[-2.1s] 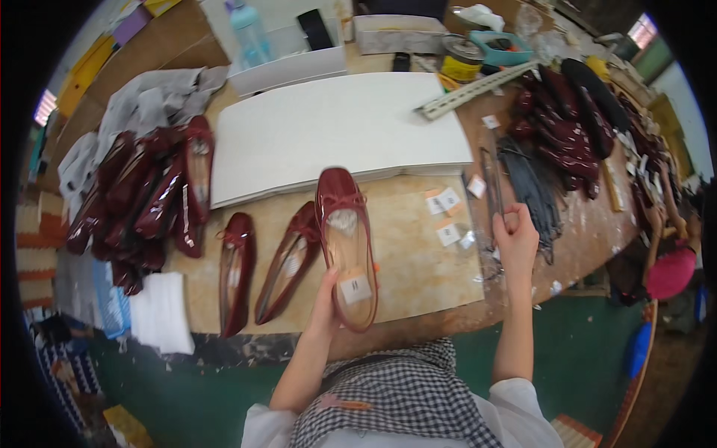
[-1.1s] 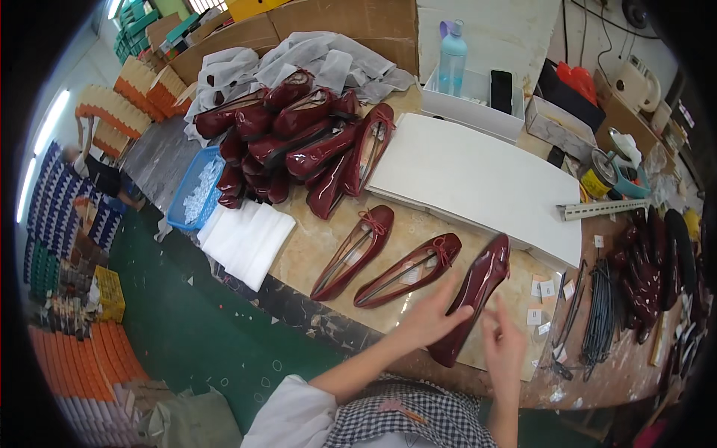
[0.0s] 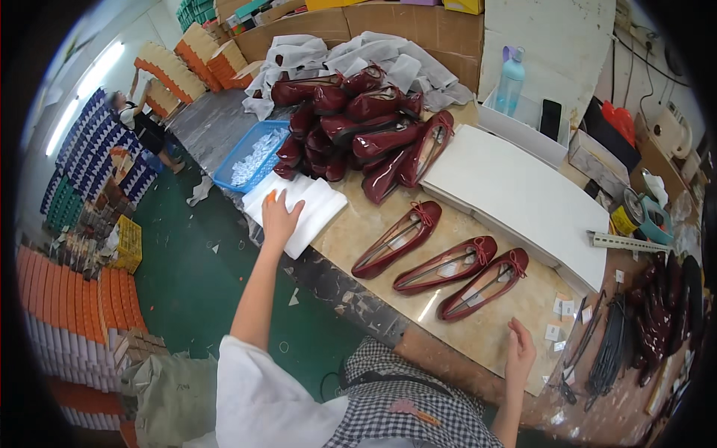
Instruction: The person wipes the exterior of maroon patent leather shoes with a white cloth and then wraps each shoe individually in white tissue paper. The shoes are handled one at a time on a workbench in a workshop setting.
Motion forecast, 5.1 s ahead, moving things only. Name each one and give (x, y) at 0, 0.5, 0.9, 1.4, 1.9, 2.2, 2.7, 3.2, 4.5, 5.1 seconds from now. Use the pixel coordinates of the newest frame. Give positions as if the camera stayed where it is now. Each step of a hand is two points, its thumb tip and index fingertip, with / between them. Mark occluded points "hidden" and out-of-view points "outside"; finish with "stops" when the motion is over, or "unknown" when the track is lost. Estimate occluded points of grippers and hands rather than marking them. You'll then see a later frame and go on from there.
white tissue shoe bag: (298, 211) (302, 207) (298, 211) (256, 179) (204, 164) (196, 154) (219, 126) (232, 105) (223, 103) hidden
maroon patent leather shoe: hidden hidden hidden hidden (310, 87) (310, 87) (310, 87) (281, 85) (227, 126) hidden
left hand: (304, 206)/(292, 196) (310, 231)/(311, 197) (298, 221)/(293, 209) (263, 187)/(260, 197) (207, 173)/(211, 175) (202, 152)/(207, 158) (218, 116)/(225, 120) (242, 103)/(246, 103) (233, 119)/(235, 118) (266, 185)/(278, 185)
right hand: (512, 335)/(514, 322) (515, 349)/(514, 339) (508, 346)/(509, 333) (395, 258)/(391, 248) (223, 161)/(221, 151) (215, 149)/(222, 148) (234, 147)/(239, 150) (269, 117)/(281, 98) (226, 140)/(239, 133) (336, 247)/(345, 240)

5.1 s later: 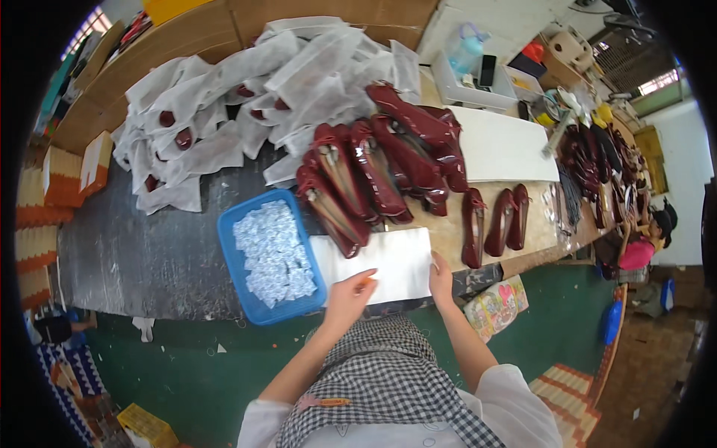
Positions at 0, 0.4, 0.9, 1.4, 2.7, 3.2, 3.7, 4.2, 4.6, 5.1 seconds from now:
bunch of white tissue bags: (373, 267) (380, 266) (354, 270) (243, 280) (236, 273) (219, 259) (222, 283) (233, 262) (193, 274) (260, 262)
maroon patent leather shoe: (332, 212) (332, 212) (332, 212) (332, 212) (335, 213) (245, 234) (137, 182) stops
maroon patent leather shoe: hidden hidden hidden hidden (233, 228) (233, 228) (314, 221) (293, 286) (196, 187) (196, 187)
left hand: (375, 284)/(372, 272) (415, 263)/(397, 266) (336, 265)/(338, 272) (227, 279)/(228, 275) (227, 265)/(227, 262) (238, 291)/(239, 296) (220, 280)/(221, 279) (255, 267)/(255, 266) (184, 284)/(196, 292) (254, 254)/(254, 253)
right hand: (423, 264)/(420, 255) (418, 280)/(412, 268) (443, 270)/(440, 261) (293, 270)/(297, 267) (353, 246)/(354, 228) (254, 269)/(250, 240) (328, 255)/(326, 235) (342, 296)/(322, 281) (201, 283)/(201, 279) (425, 126)/(425, 120)

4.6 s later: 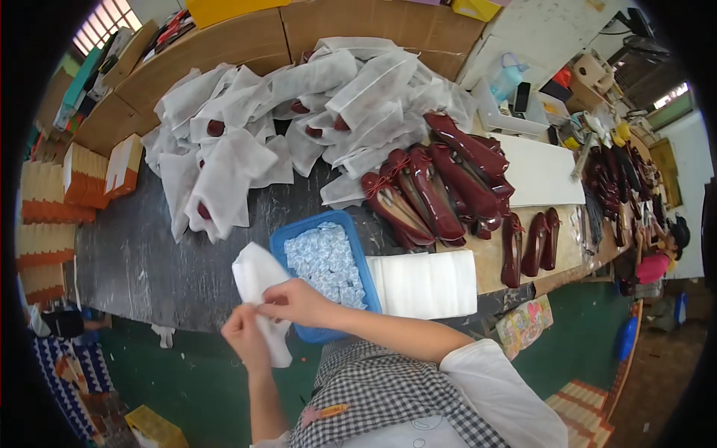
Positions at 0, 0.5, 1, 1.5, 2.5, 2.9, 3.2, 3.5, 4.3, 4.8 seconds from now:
bunch of white tissue bags: (261, 293) (335, 283) (374, 259) (360, 265) (356, 261) (349, 236) (366, 216) (356, 260) (373, 252) (380, 255)
maroon patent leather shoe: (466, 144) (472, 147) (401, 270) (391, 33) hidden hidden hidden hidden hidden hidden
maroon patent leather shoe: hidden hidden (483, 158) (483, 158) (483, 158) (439, 230) (405, 128) (403, 63) stops
left hand: (248, 303)/(260, 311) (326, 275)/(324, 273) (408, 285)/(405, 278) (335, 248)/(339, 250) (329, 242)/(332, 245) (353, 227)/(349, 227) (361, 251)/(363, 253) (329, 247)/(336, 254) (391, 248)/(390, 251) (379, 245)/(378, 248)
right hand: (269, 302)/(267, 298) (486, 158)/(485, 152) (428, 268)/(418, 264) (468, 207)/(473, 195) (461, 202)/(465, 192) (478, 253)/(470, 224) (425, 204)/(422, 181) (431, 243)/(430, 241) (481, 220)/(492, 191) (483, 225)/(487, 206)

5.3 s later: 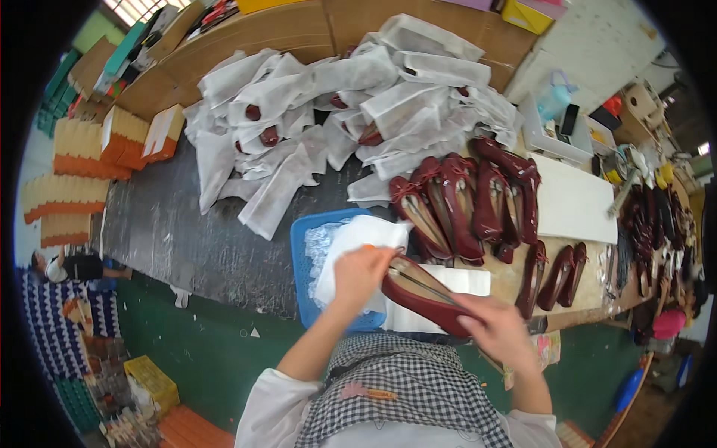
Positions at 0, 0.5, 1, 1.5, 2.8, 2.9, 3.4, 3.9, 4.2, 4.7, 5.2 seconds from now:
bunch of white tissue bags: (361, 249) (285, 276) (334, 254) (275, 235) (323, 279) (320, 265) (307, 200) hidden hidden hidden hidden
maroon patent leather shoe: (427, 296) (285, 143) hidden hidden hidden hidden hidden hidden hidden hidden hidden
maroon patent leather shoe: (488, 200) (488, 200) (457, 217) (237, 100) hidden hidden hidden hidden hidden hidden hidden
maroon patent leather shoe: (436, 199) (436, 199) (436, 199) (436, 199) (436, 199) (445, 198) (308, 199) hidden hidden hidden hidden
left hand: (388, 259)/(385, 256) (279, 271)/(291, 280) (342, 247)/(340, 246) (245, 259)/(255, 275) (296, 253)/(301, 257) (329, 244)/(332, 246) (322, 281)/(324, 273) (424, 295)/(409, 279) (401, 297)/(384, 287) (428, 302)/(420, 302) (472, 307)/(458, 294)
right hand: (465, 316)/(461, 289) (312, 278)/(312, 275) (479, 268)/(477, 245) (269, 261)/(265, 240) (406, 247)/(411, 233) (452, 231)/(457, 213) (318, 253)/(313, 228) (498, 310)/(498, 300) (490, 318)/(489, 310) (489, 315)/(487, 306) (473, 314)/(470, 303)

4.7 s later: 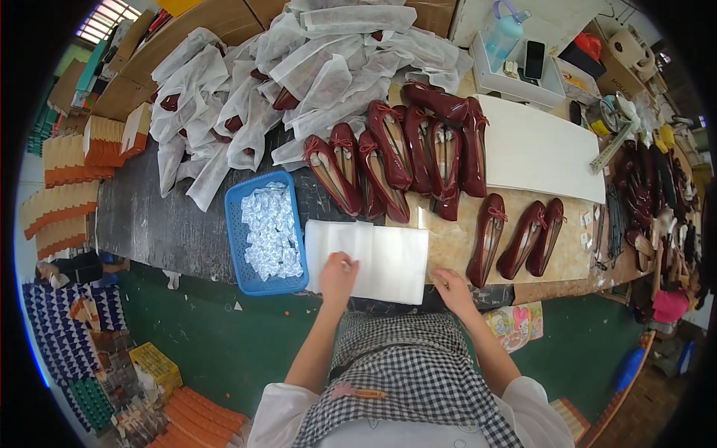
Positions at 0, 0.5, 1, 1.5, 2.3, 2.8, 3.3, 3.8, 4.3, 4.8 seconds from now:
bunch of white tissue bags: (366, 261) (363, 262) (366, 263) (243, 250) (245, 236) (204, 248) (272, 233) (236, 191) (284, 216) (237, 215)
maroon patent leather shoe: (333, 176) (333, 176) (333, 176) (333, 176) (258, 261) (146, 105) hidden hidden hidden hidden
maroon patent leather shoe: (390, 144) (390, 144) (390, 144) (390, 144) (390, 144) (390, 144) (378, 155) (279, 68) outside hidden
maroon patent leather shoe: (382, 179) (382, 179) (382, 179) (382, 179) (382, 179) (382, 179) (382, 179) (382, 179) (383, 172) (262, 193)
left hand: (360, 265)/(350, 265) (411, 271)/(396, 256) (392, 262)/(388, 269) (252, 264)/(252, 275) (269, 253)/(267, 254) (196, 245)/(203, 261) (262, 218)/(255, 230) (225, 203)/(221, 220) (276, 201)/(264, 212) (261, 255)/(256, 265)
right hand: (436, 282)/(435, 270) (420, 279)/(418, 267) (433, 277)/(434, 261) (299, 280)/(299, 269) (315, 280)/(304, 254) (232, 246)/(237, 244) (396, 192)/(400, 174) (268, 176)/(273, 154) (392, 209)/(396, 188) (271, 231)/(269, 217)

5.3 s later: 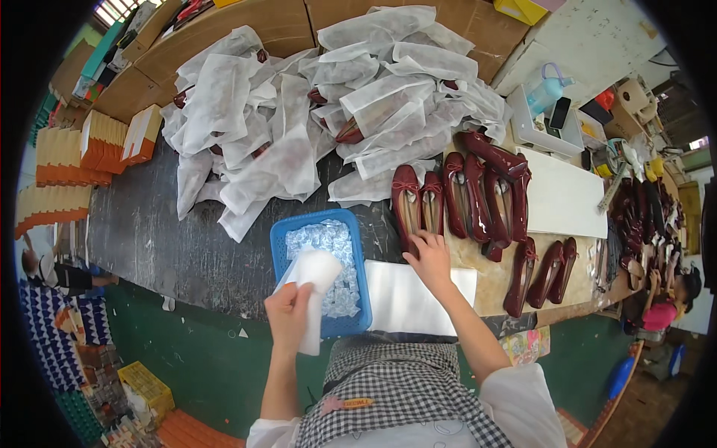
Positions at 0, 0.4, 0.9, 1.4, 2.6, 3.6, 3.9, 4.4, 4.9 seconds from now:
bunch of white tissue bags: (310, 291) (345, 283) (325, 260) (269, 278) (281, 268) (334, 244) (361, 266) (367, 238) (338, 267)
maroon patent leather shoe: (407, 208) (407, 208) (405, 257) (233, 135) hidden hidden hidden hidden hidden
maroon patent leather shoe: hidden hidden hidden hidden hidden (493, 154) (493, 154) (472, 242) (388, 306)
left hand: (307, 285)/(303, 297) (334, 270)/(330, 286) (330, 248)/(320, 259) (256, 291)/(263, 312) (270, 273)/(276, 286) (323, 250)/(316, 270) (348, 255)/(333, 269) (369, 228)/(351, 241) (333, 255)/(319, 270)
right hand: (401, 250)/(404, 241) (384, 273)/(384, 269) (444, 292)/(442, 278) (278, 293)/(273, 275) (324, 282)/(323, 275) (348, 252)/(342, 236) (479, 193)/(481, 187) (478, 239)/(473, 230) (390, 335)/(392, 302)

